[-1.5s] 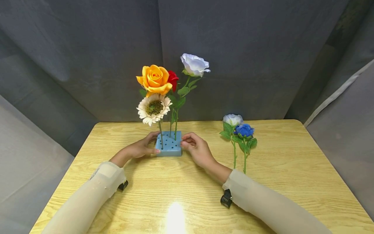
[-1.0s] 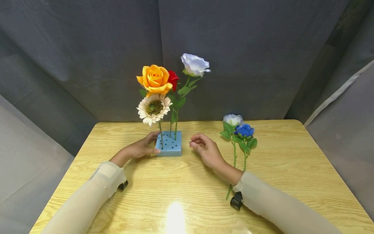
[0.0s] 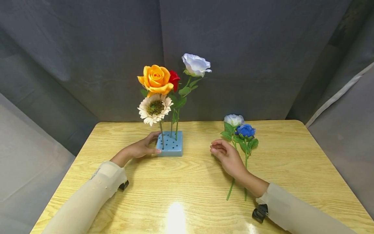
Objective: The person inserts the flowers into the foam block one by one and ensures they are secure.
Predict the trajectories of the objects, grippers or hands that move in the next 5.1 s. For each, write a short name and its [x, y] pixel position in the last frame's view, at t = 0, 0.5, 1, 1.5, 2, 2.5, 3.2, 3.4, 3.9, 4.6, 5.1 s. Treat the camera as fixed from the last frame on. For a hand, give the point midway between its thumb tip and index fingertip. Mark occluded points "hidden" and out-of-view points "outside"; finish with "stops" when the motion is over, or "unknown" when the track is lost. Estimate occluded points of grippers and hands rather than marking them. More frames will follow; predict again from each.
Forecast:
right hand: [216, 146] [225, 149] [234, 153] [240, 156] [239, 161] [237, 163] [239, 162] [239, 161] [237, 161] [232, 159] [229, 160]

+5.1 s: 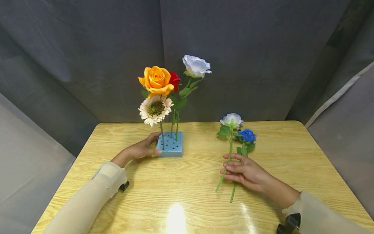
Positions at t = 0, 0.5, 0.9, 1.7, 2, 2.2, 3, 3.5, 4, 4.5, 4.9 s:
pale lavender-white artificial rose: [231, 142] [232, 140] [231, 135] [227, 129] [224, 127] [223, 126] [217, 121] [214, 117] [207, 112] [194, 104] [189, 99]
right hand: [229, 160] [228, 160] [227, 161] [223, 161] [221, 160] [219, 160] [213, 158] [209, 155] [203, 151] [193, 143] [187, 139]

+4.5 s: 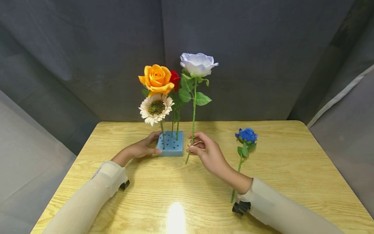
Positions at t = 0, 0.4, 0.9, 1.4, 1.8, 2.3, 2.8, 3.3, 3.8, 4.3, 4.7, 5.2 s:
pale lavender-white artificial rose: [195, 103] [189, 98] [185, 96] [182, 97] [180, 98] [176, 103] [175, 106] stops
right hand: [194, 143] [187, 139] [182, 134] [180, 132] [180, 133] [179, 137] [178, 139] [179, 140] [178, 140] [179, 140] [184, 139] [193, 141]

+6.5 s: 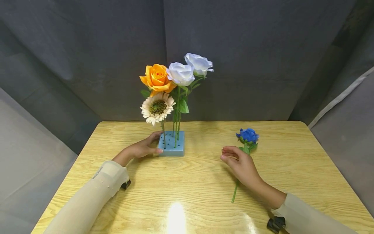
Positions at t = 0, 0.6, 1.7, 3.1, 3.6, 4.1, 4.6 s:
blue artificial rose: [246, 151] [246, 151] [246, 153] [243, 147] [243, 142] [237, 136] [229, 132]
right hand: [226, 151] [240, 160] [242, 167] [243, 165] [241, 162] [235, 157] [228, 153]

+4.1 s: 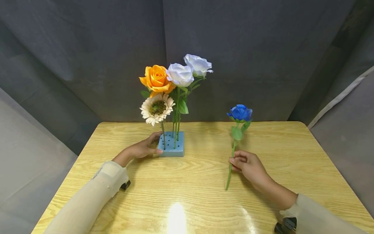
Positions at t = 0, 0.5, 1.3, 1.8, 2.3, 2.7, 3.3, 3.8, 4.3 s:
blue artificial rose: [236, 136] [228, 132] [214, 124] [204, 116] [196, 110] [193, 111] [187, 112] stops
right hand: [234, 157] [227, 153] [211, 145] [201, 136] [193, 129] [189, 128] [186, 129] stops

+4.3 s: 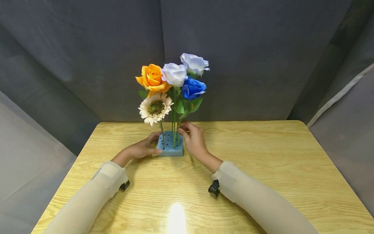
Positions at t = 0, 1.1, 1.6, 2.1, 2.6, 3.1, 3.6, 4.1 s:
blue artificial rose: [183, 112] [181, 114] [181, 114] [181, 115] [179, 116] [178, 119] [179, 118] hidden
right hand: [183, 128] [182, 130] [182, 132] [182, 133] [181, 135] [181, 138] [182, 139] unknown

